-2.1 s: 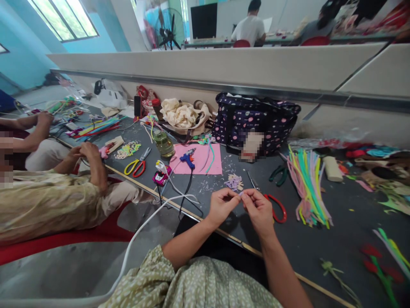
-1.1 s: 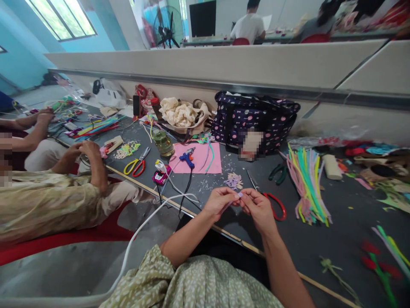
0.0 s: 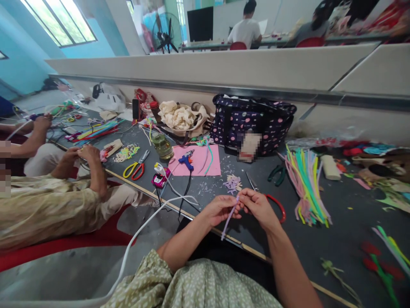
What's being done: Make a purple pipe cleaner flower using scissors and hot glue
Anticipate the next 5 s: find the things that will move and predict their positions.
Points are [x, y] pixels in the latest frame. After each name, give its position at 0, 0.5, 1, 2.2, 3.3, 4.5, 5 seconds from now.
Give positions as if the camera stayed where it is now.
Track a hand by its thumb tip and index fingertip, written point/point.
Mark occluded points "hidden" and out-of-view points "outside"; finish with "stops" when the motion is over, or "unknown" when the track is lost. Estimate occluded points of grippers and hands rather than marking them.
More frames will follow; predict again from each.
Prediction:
purple pipe cleaner: [231, 214] [237, 197] [237, 196] [230, 215] [232, 221] [233, 201] [239, 194]

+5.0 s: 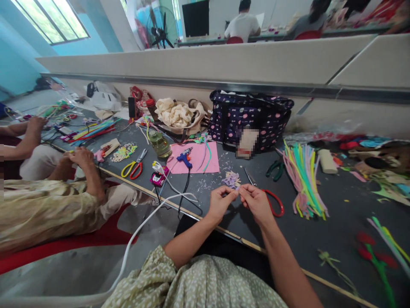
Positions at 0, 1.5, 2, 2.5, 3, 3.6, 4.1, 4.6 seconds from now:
purple pipe cleaner: [238, 191] [232, 212] [244, 219] [245, 221] [238, 199] [237, 201] stops
left hand: [238, 192]/[237, 196] [236, 194]/[235, 199] [236, 198]/[234, 206] [231, 198]/[230, 203] [232, 198]/[233, 203] [233, 198]/[232, 201] [234, 199]/[233, 201] [235, 201]/[233, 203]
right hand: [238, 189]/[239, 193] [236, 191]/[237, 195] [235, 198]/[235, 202] [236, 198]/[236, 194] [234, 202]/[235, 203] [236, 202]/[236, 205] [235, 202]/[235, 206] [235, 204]/[236, 209]

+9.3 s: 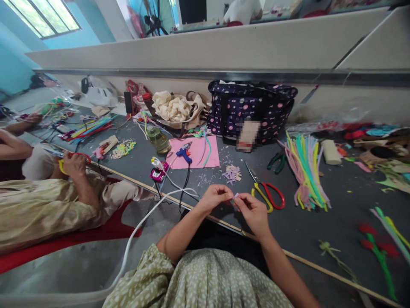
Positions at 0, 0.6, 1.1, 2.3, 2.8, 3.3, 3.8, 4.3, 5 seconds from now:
purple pipe cleaner: [236, 198] [243, 210] [236, 196] [238, 200] [236, 198] [235, 198] [233, 202] [239, 205] [234, 202]

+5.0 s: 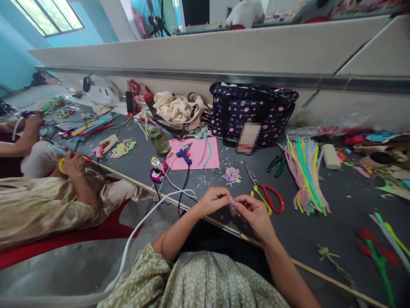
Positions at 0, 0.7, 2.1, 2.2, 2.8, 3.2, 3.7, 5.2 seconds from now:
purple pipe cleaner: [233, 204] [231, 195] [243, 212] [244, 213] [230, 198] [229, 202] [225, 211] [218, 220]
left hand: [234, 199]/[229, 205] [231, 190]/[228, 196] [232, 184]/[230, 188] [234, 186]/[230, 189] [229, 173]/[227, 175] [236, 185]/[232, 174] [236, 199]/[232, 179] [232, 209]/[230, 196]
right hand: [234, 203]/[233, 204] [234, 198]/[230, 195] [231, 194]/[230, 195] [231, 195]/[230, 197] [230, 201]/[227, 202] [245, 189]/[240, 186] [235, 190]/[234, 189] [231, 203]/[231, 200]

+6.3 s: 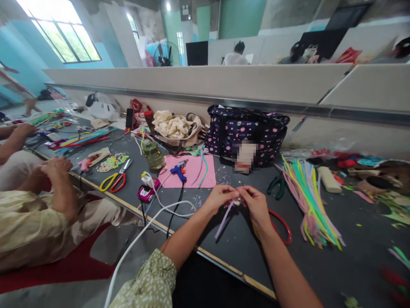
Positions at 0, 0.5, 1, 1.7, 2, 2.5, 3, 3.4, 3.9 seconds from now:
purple pipe cleaner: [225, 217] [218, 205] [226, 210] [227, 208] [238, 192] [167, 219] [143, 216] [150, 218] [193, 181]
blue hot glue gun: [177, 171] [177, 171] [177, 171] [177, 171] [177, 171] [177, 170] [181, 167] [255, 172] [278, 202]
left hand: [240, 191]/[238, 195] [228, 182]/[226, 185] [238, 193]/[236, 196] [240, 194]/[239, 197] [237, 193]/[237, 195] [166, 207]/[169, 209] [141, 203]/[142, 201] [149, 203]/[150, 201] [193, 180]/[192, 181]
right hand: [240, 189]/[238, 190] [248, 189]/[245, 189] [243, 192]/[240, 191] [249, 190]/[244, 190] [236, 188]/[235, 185] [176, 176]/[181, 168] [183, 175]/[184, 162] [245, 185]/[257, 170] [264, 201]/[261, 195]

